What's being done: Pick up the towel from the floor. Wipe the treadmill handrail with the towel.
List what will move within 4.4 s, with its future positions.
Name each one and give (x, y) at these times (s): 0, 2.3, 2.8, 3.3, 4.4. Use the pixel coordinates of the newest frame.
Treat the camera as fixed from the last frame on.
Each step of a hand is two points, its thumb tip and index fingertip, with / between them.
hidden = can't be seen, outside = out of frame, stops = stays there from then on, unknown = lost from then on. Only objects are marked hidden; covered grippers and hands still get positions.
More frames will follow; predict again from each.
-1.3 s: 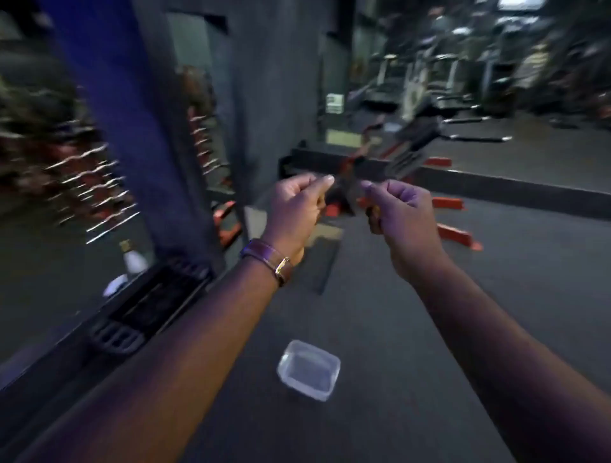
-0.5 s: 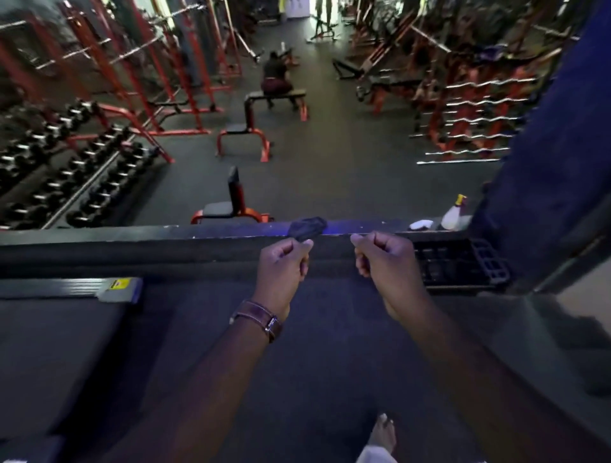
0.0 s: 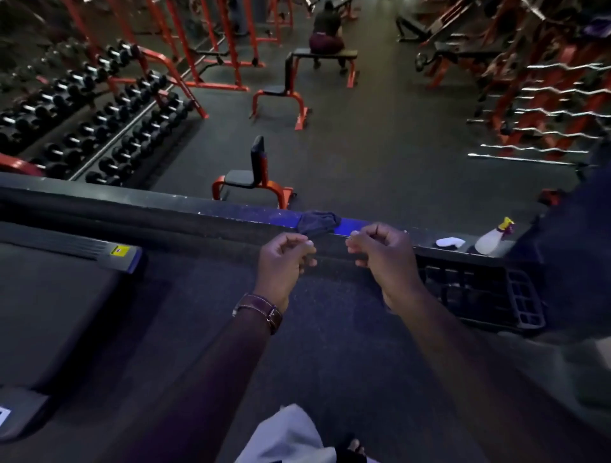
green and grey towel: (318, 223) (309, 141) (270, 151) (207, 167) outside
right hand: (353, 231)/(352, 236) (311, 147)/(306, 144) (295, 101)/(287, 97) (198, 121)/(191, 114) outside

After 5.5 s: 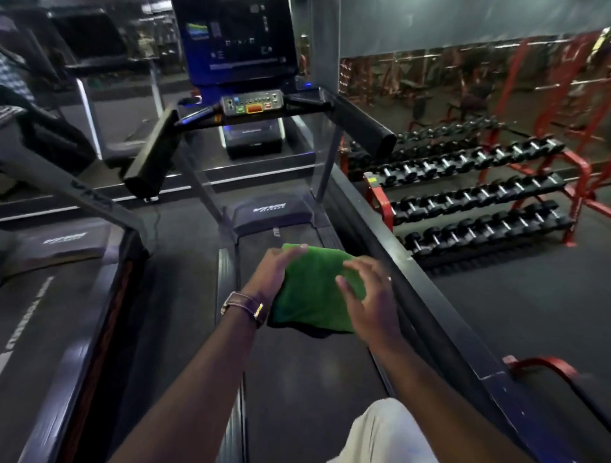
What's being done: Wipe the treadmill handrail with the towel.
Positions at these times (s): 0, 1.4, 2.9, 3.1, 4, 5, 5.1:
green and grey towel: (315, 289) (307, 114) (380, 124) (380, 124) (367, 137) (377, 126) (378, 125)
left hand: (308, 253)/(315, 264) (307, 108)/(309, 118) (384, 120)/(384, 124) (383, 121)/(382, 125) (382, 120)/(381, 127) (379, 119)/(380, 122) (378, 118)/(380, 122)
right hand: (341, 276)/(347, 263) (304, 119)/(317, 119) (370, 123)/(379, 123) (374, 123)/(384, 122) (371, 131)/(371, 145) (381, 119)/(387, 120) (380, 117)/(388, 118)

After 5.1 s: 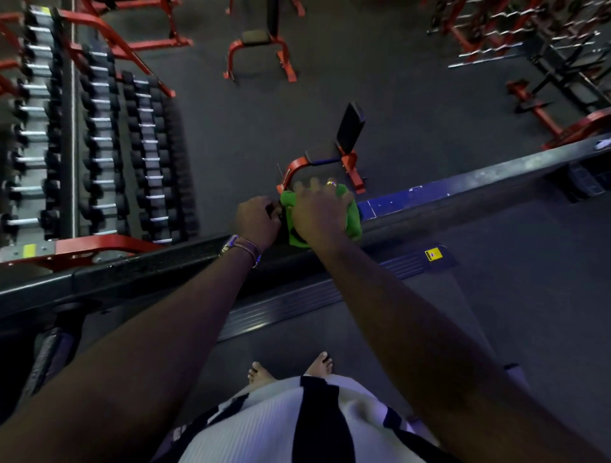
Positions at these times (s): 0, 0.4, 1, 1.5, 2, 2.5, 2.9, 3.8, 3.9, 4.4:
green and grey towel: (320, 218) (313, 215) (323, 212) (307, 207) (304, 208) (353, 220) (348, 231) (356, 218) (344, 236) (332, 248)
right hand: (298, 209)/(297, 197) (293, 207)/(303, 206) (318, 208)/(308, 210) (300, 210)/(299, 223) (302, 213)/(287, 213) (326, 208)/(334, 222) (330, 205)/(335, 216) (369, 205)/(349, 209) (364, 215)/(335, 217) (348, 236)/(327, 229)

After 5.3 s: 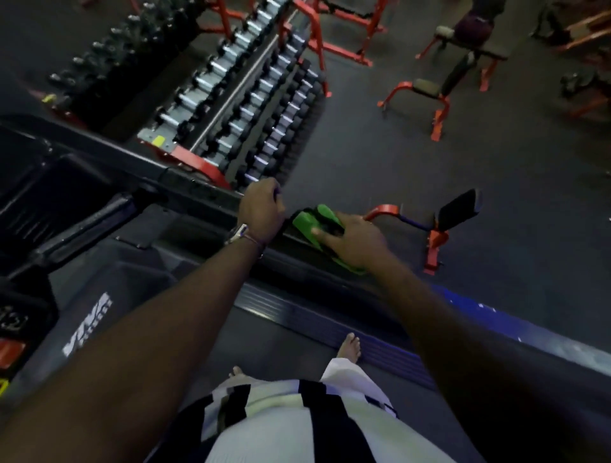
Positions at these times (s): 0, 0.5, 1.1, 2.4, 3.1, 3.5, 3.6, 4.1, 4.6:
green and grey towel: (321, 229) (324, 224) (298, 215) (263, 219) (279, 226) (287, 247) (295, 254) (297, 239) (288, 209)
left hand: (276, 200)/(278, 199) (250, 195)/(212, 197) (228, 197)/(216, 205) (223, 219)/(239, 212) (226, 220)/(248, 232) (238, 212)/(254, 222) (238, 210)/(252, 220) (241, 209)/(254, 220) (246, 207)/(264, 206)
right hand: (313, 234)/(328, 218) (321, 224)/(313, 226) (297, 213)/(288, 215) (288, 241)/(263, 228) (296, 272)/(272, 261) (313, 278)/(291, 270) (319, 288)/(299, 281) (314, 281)/(308, 272) (297, 226)/(286, 214)

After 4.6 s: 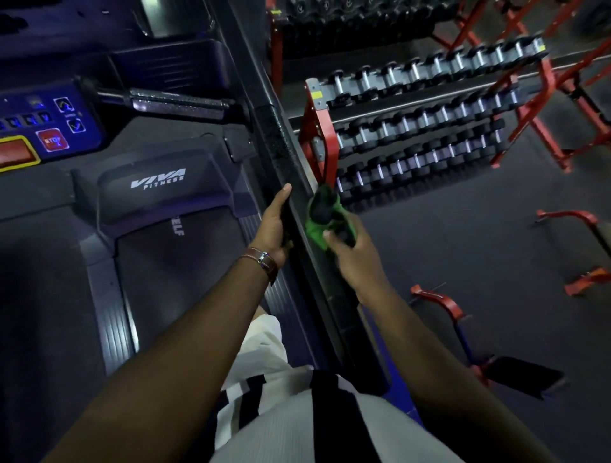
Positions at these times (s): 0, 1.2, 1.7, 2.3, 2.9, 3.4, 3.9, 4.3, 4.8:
green and grey towel: (327, 220) (374, 306) (363, 294) (350, 251) (323, 201) (316, 182) (314, 169) (299, 138) (290, 141)
left hand: (296, 187)/(316, 201) (297, 180)/(287, 206) (301, 180)/(295, 206) (299, 176)/(293, 206) (299, 179)/(320, 194) (290, 146)/(313, 167) (278, 143)/(310, 166) (277, 144)/(308, 167) (246, 136)/(283, 170)
right hand: (319, 241)/(324, 223) (350, 277)/(355, 294) (365, 260)/(349, 267) (344, 276)/(344, 254) (321, 207)/(314, 197) (308, 185)/(304, 176) (301, 166)/(301, 163) (294, 148)/(290, 139) (286, 156)/(283, 136)

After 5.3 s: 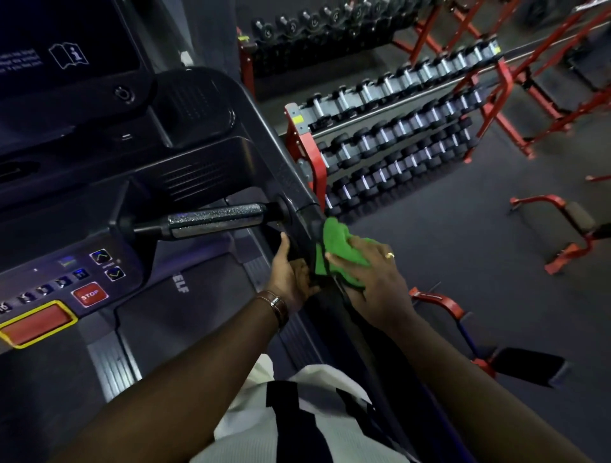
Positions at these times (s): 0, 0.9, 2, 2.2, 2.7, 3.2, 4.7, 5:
green and grey towel: (341, 251) (322, 230) (312, 219) (318, 252) (355, 243) (355, 253) (404, 340) (402, 384)
left hand: (287, 231)/(326, 253) (265, 279)/(313, 278) (271, 287)/(320, 292) (264, 286)/(318, 288) (261, 273)/(305, 277) (327, 228)/(344, 241) (342, 290)/(343, 303) (336, 285)/(352, 315)
right hand: (335, 270)/(325, 247) (295, 291)/(294, 269) (282, 272)/(284, 255) (304, 305)/(305, 291) (332, 280)/(321, 270) (351, 246)/(344, 250) (384, 397)/(372, 384) (387, 414)/(387, 383)

